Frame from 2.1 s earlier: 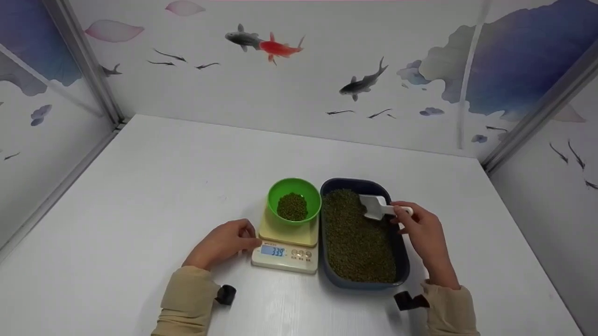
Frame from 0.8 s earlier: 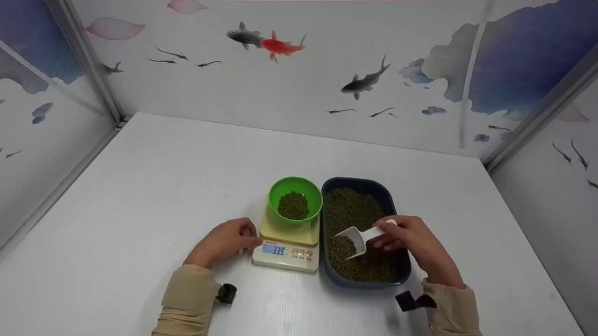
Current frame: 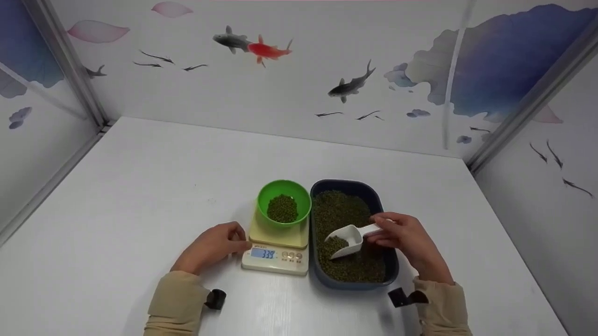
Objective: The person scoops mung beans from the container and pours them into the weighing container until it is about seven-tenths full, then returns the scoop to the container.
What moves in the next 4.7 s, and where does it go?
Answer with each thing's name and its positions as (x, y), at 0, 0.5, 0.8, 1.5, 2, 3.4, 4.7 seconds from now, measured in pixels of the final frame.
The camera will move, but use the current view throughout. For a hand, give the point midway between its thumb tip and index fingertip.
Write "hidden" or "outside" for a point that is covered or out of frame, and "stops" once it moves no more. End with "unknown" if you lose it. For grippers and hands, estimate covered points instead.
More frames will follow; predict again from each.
white plastic scoop: (353, 236) (351, 234) (352, 233) (357, 226) (354, 210) (303, 192) (298, 198)
right hand: (377, 219) (380, 220) (382, 220) (387, 214) (388, 204) (336, 194) (330, 198)

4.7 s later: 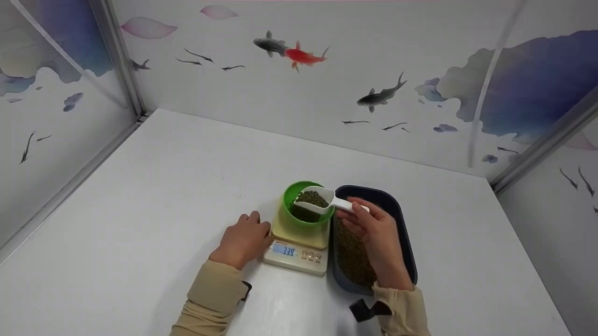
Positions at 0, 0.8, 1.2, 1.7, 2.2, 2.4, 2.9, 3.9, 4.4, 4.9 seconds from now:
white plastic scoop: (324, 200) (331, 200) (329, 199) (345, 201) (389, 255) (389, 261) (383, 261) (382, 260) (381, 257) (375, 252)
right hand: (356, 203) (351, 203) (348, 205) (371, 211) (414, 248) (412, 258) (399, 279) (401, 278) (398, 274) (391, 270)

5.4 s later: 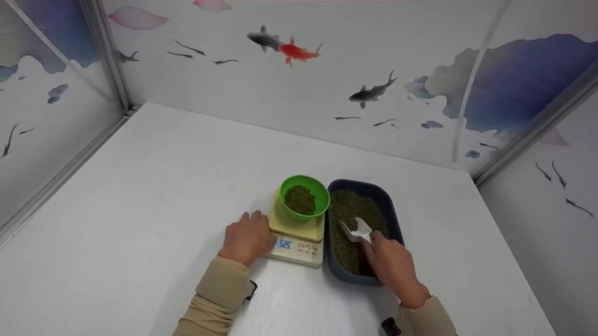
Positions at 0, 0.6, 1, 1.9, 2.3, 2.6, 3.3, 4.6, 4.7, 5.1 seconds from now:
white plastic scoop: (359, 231) (357, 228) (361, 221) (367, 214) (370, 211) (376, 205) (388, 198) (334, 195) (332, 196) (324, 196)
right hand: (370, 243) (368, 241) (371, 237) (376, 231) (378, 228) (385, 224) (396, 220) (347, 207) (345, 207) (336, 204)

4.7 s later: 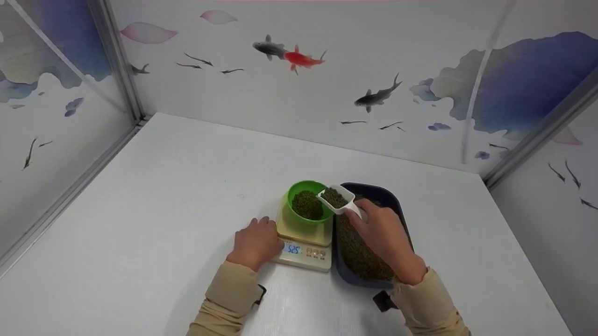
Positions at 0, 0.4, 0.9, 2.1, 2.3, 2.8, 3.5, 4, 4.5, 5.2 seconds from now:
white plastic scoop: (339, 201) (331, 201) (332, 201) (411, 239) (409, 251) (399, 268) (376, 260) (368, 254) (361, 244) (362, 242)
right hand: (352, 211) (343, 209) (343, 209) (427, 250) (427, 260) (416, 269) (388, 264) (380, 261) (373, 253) (374, 254)

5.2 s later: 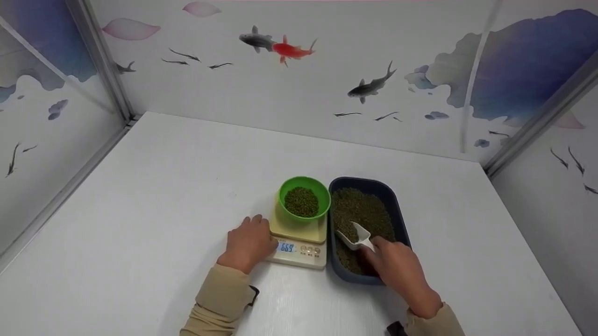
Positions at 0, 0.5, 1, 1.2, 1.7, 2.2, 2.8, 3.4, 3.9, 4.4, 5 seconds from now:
white plastic scoop: (358, 238) (361, 228) (364, 221) (369, 216) (378, 208) (389, 205) (386, 206) (376, 211) (370, 199) (359, 193) (335, 191)
right hand: (370, 250) (375, 243) (378, 240) (381, 237) (388, 232) (396, 231) (396, 230) (388, 232) (384, 217) (371, 210) (349, 203)

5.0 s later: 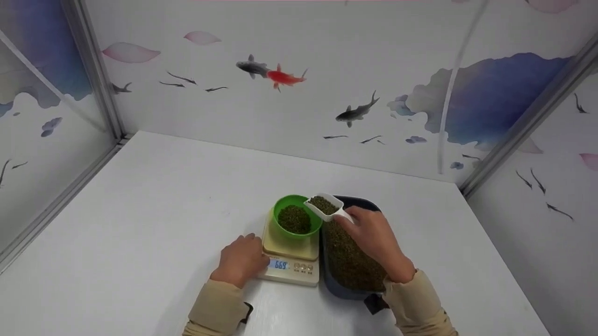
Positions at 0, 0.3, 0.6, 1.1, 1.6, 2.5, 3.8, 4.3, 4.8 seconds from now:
white plastic scoop: (328, 208) (318, 211) (316, 214) (318, 215) (317, 213) (369, 241) (373, 268) (353, 252) (344, 245)
right hand: (341, 219) (332, 222) (333, 224) (333, 224) (331, 225) (385, 253) (389, 281) (368, 267) (357, 260)

